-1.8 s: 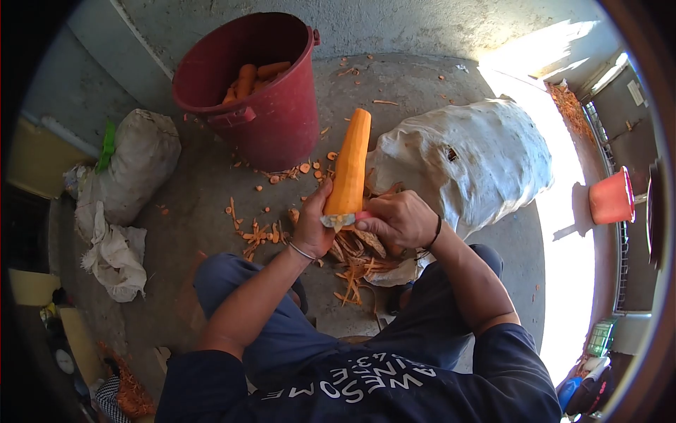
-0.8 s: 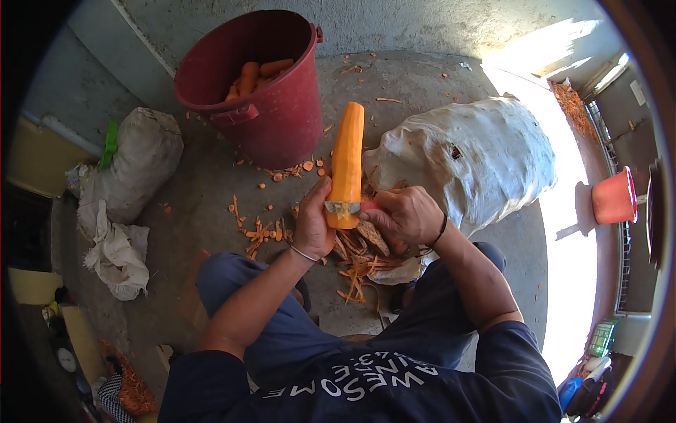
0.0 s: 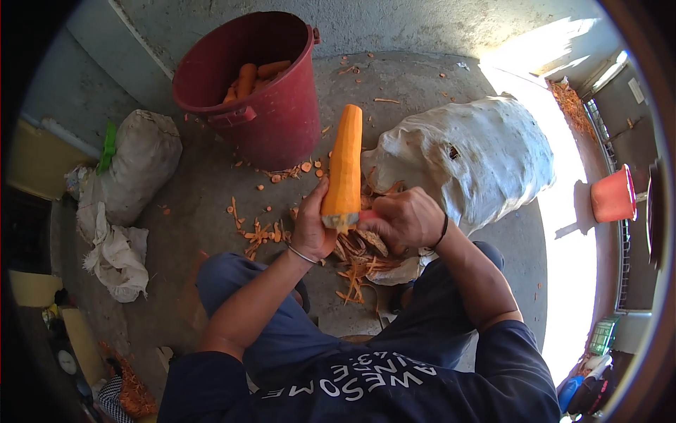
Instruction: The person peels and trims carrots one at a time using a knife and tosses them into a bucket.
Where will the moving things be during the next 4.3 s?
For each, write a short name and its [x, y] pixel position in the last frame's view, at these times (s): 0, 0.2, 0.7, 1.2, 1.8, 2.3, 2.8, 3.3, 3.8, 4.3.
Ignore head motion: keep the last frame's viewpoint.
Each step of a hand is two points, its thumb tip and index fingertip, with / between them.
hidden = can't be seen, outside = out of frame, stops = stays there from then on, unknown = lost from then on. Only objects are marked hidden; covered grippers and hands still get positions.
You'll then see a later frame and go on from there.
large peeled carrot: [344, 167] [343, 168] [350, 169] [349, 167] [341, 165] [344, 164] [340, 164] [334, 159] stops
red-handled knife: [359, 217] [355, 223] [357, 223] [358, 219] [374, 192] [359, 209] [370, 191] [353, 214] [364, 199] [357, 209]
left hand: [320, 179]/[343, 176] [322, 179]/[346, 177] [325, 182]/[348, 180] [322, 181]/[344, 178] [316, 180]/[339, 175] [319, 178]/[340, 173] [314, 177]/[336, 172] [310, 175]/[334, 169] stops
right hand: [363, 226]/[390, 218] [360, 234]/[383, 224] [361, 234]/[384, 225] [363, 227]/[386, 220] [374, 205]/[396, 204] [362, 220]/[389, 215] [371, 206]/[394, 204] [356, 227]/[385, 219] [365, 214]/[389, 210] [361, 221]/[389, 214]

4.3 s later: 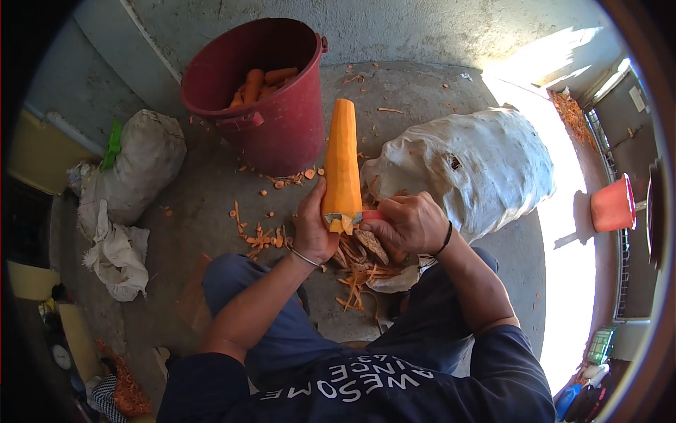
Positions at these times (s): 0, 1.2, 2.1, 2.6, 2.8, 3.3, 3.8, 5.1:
large peeled carrot: [341, 165] [352, 172] [344, 193] [339, 191] [337, 192] [350, 205] [343, 201] [361, 219]
red-handled knife: [362, 216] [379, 188] [386, 164] [402, 171] [400, 170] [396, 184] [377, 205] [381, 202]
left hand: [316, 181]/[338, 174] [324, 187]/[346, 184] [322, 198]/[345, 198] [316, 197]/[352, 198] [317, 197]/[355, 191] [357, 229]/[362, 200] [355, 212]/[352, 194] [369, 244]/[375, 212]
right hand: [366, 227]/[393, 221] [378, 199]/[403, 202] [376, 183]/[383, 183] [394, 183]/[399, 190] [395, 183]/[393, 192] [400, 195]/[408, 189] [385, 213]/[395, 214] [387, 213]/[399, 208]

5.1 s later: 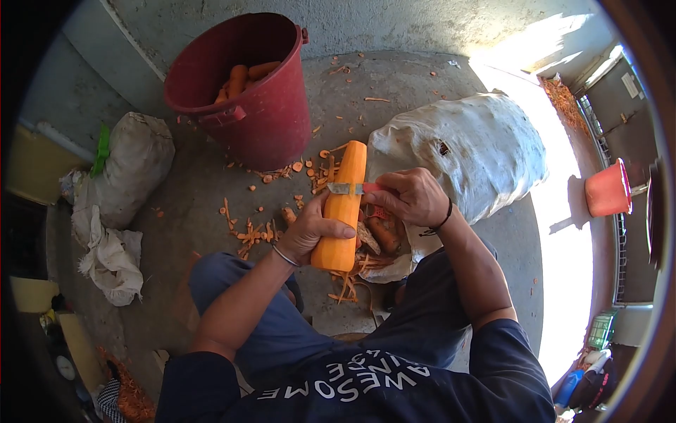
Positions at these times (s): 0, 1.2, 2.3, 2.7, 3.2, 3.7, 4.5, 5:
large peeled carrot: [342, 206] [353, 214] [358, 208] [344, 215] [344, 213] [346, 202] [339, 199] [321, 178]
red-handled knife: [363, 188] [399, 135] [381, 183] [369, 201] [375, 188] [374, 176] [372, 154] [385, 144]
left hand: [351, 231]/[358, 199] [355, 215]/[364, 199] [373, 226]/[359, 189] [360, 216]/[357, 196] [349, 206]/[344, 192] [361, 215]/[346, 185] [322, 183]/[346, 188] [306, 166]/[332, 166]
right hand: [369, 199]/[383, 194] [385, 150]/[392, 151] [365, 229]/[351, 196] [360, 239]/[342, 216] [358, 224]/[344, 210] [349, 213]/[339, 182] [362, 162]/[357, 163] [379, 147]/[371, 156]

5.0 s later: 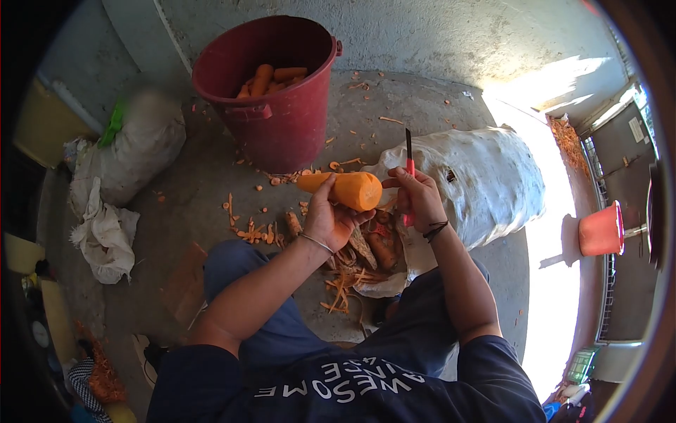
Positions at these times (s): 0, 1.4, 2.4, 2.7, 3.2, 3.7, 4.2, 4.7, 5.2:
large peeled carrot: [342, 188] [339, 134] hidden hidden hidden hidden hidden hidden hidden
red-handled knife: [410, 165] [417, 167] [348, 275] [337, 290] stops
large white woven sack: [464, 186] [464, 186] [464, 186] [464, 186] [464, 186] [458, 187] [460, 187] [456, 189] [449, 189]
left hand: [331, 174]/[353, 178] [342, 138]/[341, 124] [342, 181]/[341, 165] [331, 179]/[331, 162] [340, 186]/[341, 170] [343, 189]/[344, 170] [351, 192]/[352, 175] [331, 193]/[325, 183] [324, 197]/[322, 181]
right hand: [400, 167]/[390, 174] [401, 176]/[393, 170] [360, 301]/[367, 297] [348, 287]/[353, 285] [399, 245]/[403, 240] [436, 206]/[436, 183] [418, 221]/[417, 216] [407, 233]/[411, 232] [407, 208]/[407, 198]

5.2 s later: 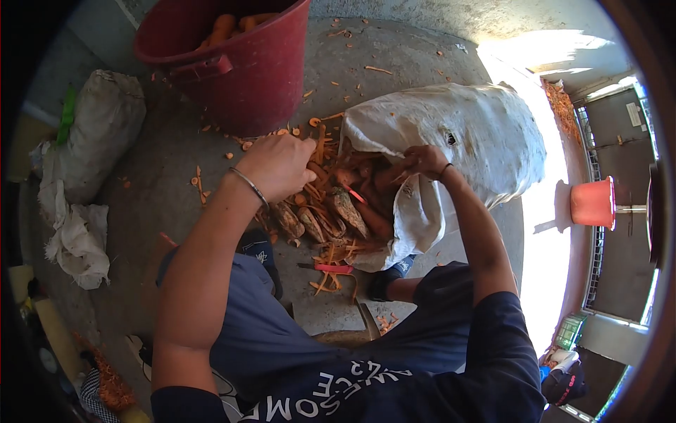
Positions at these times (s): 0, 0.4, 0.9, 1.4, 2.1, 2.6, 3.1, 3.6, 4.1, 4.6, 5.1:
orange-red plastic peeler: [356, 196] [356, 196] [356, 196] [356, 196] [356, 196] [353, 191] [366, 197] [361, 202] [381, 204] [385, 206] [392, 185]
unpeeled tapered carrot: hidden hidden hidden hidden [274, 192] [277, 195] [275, 203] [287, 189] stops
long dirty unpeeled carrot: [394, 173] [400, 171] hidden hidden [401, 209] stops
left hand: [308, 174]/[303, 150] [303, 167]/[298, 144] [280, 169]/[277, 139] [267, 166]/[260, 137] [286, 198]/[267, 199] [287, 214]/[281, 214] [271, 212]/[272, 207] [304, 224]/[307, 206] [307, 222]/[313, 210] [306, 230]/[314, 221] [316, 218]/[311, 218]
right hand: [406, 173]/[405, 160] [418, 163]/[422, 154] [355, 190]/[353, 180] [350, 167]/[343, 159] [362, 201]/[365, 203] [354, 195]/[357, 190] [366, 192]/[360, 190] [363, 198]/[360, 194] [382, 200]/[380, 197] [387, 200]/[384, 197] [394, 176]/[385, 170]

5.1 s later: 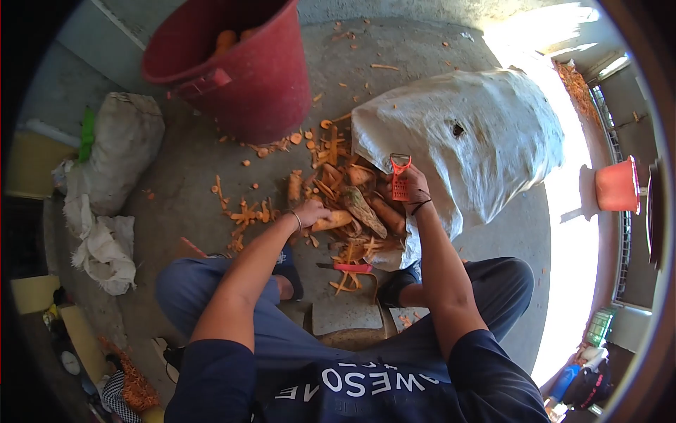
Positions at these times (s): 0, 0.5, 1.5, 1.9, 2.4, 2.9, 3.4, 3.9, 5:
orange-red plastic peeler: [400, 178] [355, 148] [355, 169] [337, 214] [335, 224] [366, 168] [350, 198] [358, 197] [322, 245]
short stubby carrot: [331, 220] [296, 175] [310, 191] [317, 204] [319, 214] [313, 210] [323, 223] [313, 205] [313, 208]
left hand: [328, 216]/[324, 216] [276, 159]/[307, 167] [295, 172]/[321, 179] [306, 180]/[330, 187] [306, 194]/[326, 210] [301, 194]/[325, 204] [304, 201]/[328, 206] [298, 186]/[326, 194] [303, 189]/[331, 194]
right hand: [401, 169]/[393, 164] [352, 160]/[347, 135] [352, 188]/[336, 151] [337, 237]/[335, 198] [343, 240]/[352, 214] [366, 185]/[368, 167] [356, 207]/[363, 189] [362, 195]/[355, 177] [336, 232]/[332, 220]

